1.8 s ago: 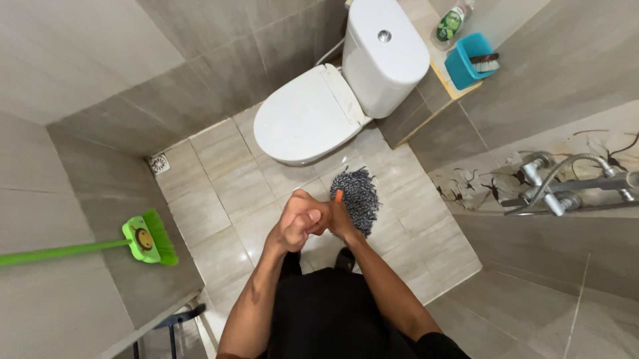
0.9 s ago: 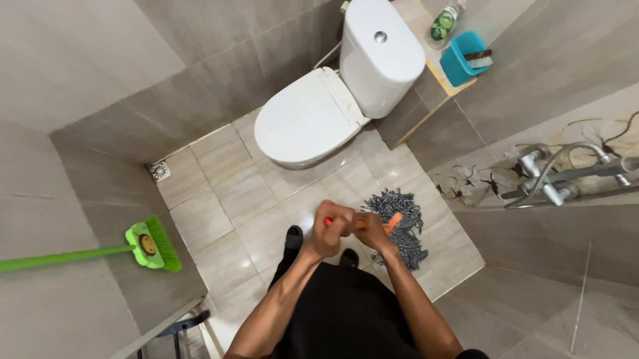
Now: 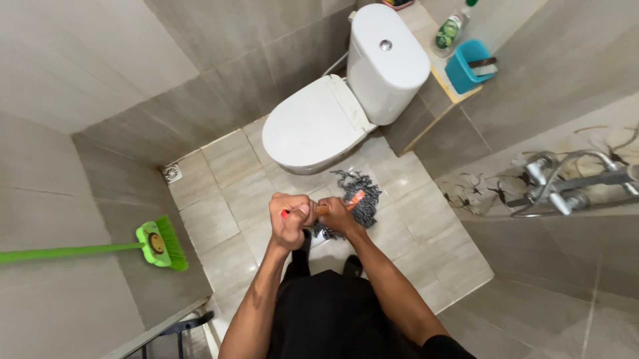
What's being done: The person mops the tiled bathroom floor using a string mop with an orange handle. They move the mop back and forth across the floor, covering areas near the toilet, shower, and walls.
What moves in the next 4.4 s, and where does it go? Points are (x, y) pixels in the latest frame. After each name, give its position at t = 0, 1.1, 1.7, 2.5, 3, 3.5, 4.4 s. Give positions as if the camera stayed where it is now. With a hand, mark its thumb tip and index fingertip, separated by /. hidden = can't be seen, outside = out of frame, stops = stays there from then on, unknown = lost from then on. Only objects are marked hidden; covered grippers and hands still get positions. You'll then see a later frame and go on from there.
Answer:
string mop with orange handle: (355, 200) (343, 248) (242, 221) (376, 304) (373, 302) (234, 255) (393, 314)
left hand: (303, 207)/(297, 224) (273, 266)/(268, 276) (220, 297)/(212, 299) (303, 341)/(304, 349) (263, 303)/(258, 312) (224, 342)/(220, 347) (311, 325)/(316, 337)
right hand: (319, 210)/(323, 214) (307, 248)/(312, 247) (236, 239)/(246, 239) (340, 294)/(344, 294) (321, 274)/(325, 281) (238, 267)/(245, 265) (355, 301)/(361, 305)

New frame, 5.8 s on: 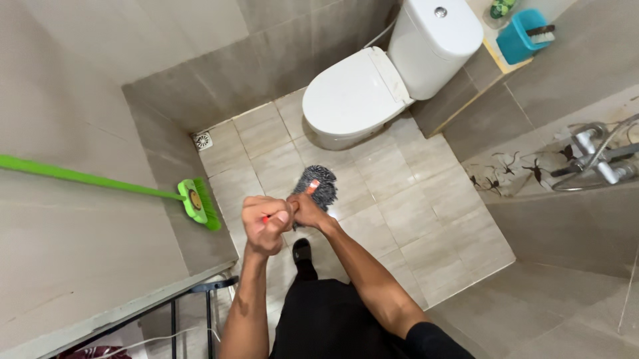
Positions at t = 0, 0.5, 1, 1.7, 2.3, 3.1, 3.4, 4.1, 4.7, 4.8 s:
string mop with orange handle: (313, 187) (434, 243) (432, 247) (287, 180) (405, 223) (416, 232) (327, 201) (355, 217) (461, 264) (461, 270)
left hand: (283, 214)/(279, 228) (351, 219)/(344, 234) (346, 221)/(336, 232) (290, 229)/(274, 240) (328, 216)/(316, 229) (364, 232)/(348, 243) (343, 232)/(321, 244) (300, 189)/(296, 214) (391, 222)/(388, 235) (386, 227)/(382, 240)
right hand: (289, 211)/(293, 213) (374, 239)/(376, 242) (368, 237)/(372, 237) (270, 205)/(281, 209) (351, 224)/(355, 226) (359, 233)/(365, 232) (311, 215)/(311, 214) (316, 212)/(318, 214) (400, 241)/(404, 244) (397, 245)/(400, 246)

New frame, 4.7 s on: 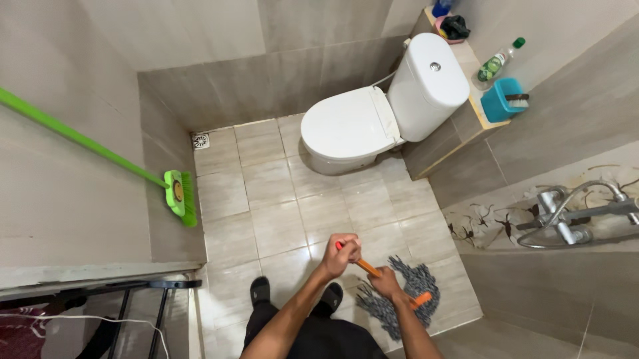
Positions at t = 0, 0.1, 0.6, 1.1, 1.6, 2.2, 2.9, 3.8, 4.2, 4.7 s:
string mop with orange handle: (417, 300) (416, 307) (304, 264) (235, 222) (323, 272) (342, 296) (192, 237) (386, 273) (284, 258) (172, 244)
left hand: (356, 243)/(351, 254) (351, 248)/(345, 259) (218, 242)/(208, 255) (186, 243)/(190, 259) (227, 241)/(228, 261) (242, 251)/(234, 262) (160, 257)/(153, 276) (304, 275)/(294, 287) (199, 266)/(181, 285) (210, 277)/(192, 289)
right hand: (366, 271)/(369, 275) (362, 274)/(365, 276) (266, 253)/(271, 253) (229, 240)/(233, 238) (284, 265)/(285, 264) (293, 278)/(298, 274) (196, 258)/(203, 260) (334, 278)/(340, 271) (255, 266)/(258, 261) (200, 274)/(202, 266)

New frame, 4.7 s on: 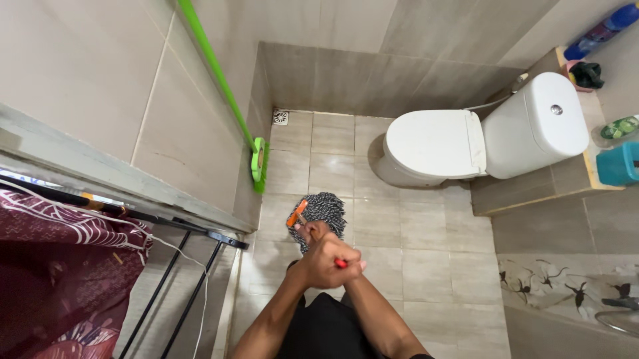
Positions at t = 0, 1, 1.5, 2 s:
string mop with orange handle: (300, 214) (476, 299) (382, 237) (278, 182)
left hand: (362, 263)/(339, 268) (398, 251)/(392, 261) (346, 199)/(322, 210) (339, 200)/(325, 217)
right hand: (299, 248)/(301, 241) (400, 272)/(407, 272) (330, 229)/(329, 226) (287, 206)/(299, 204)

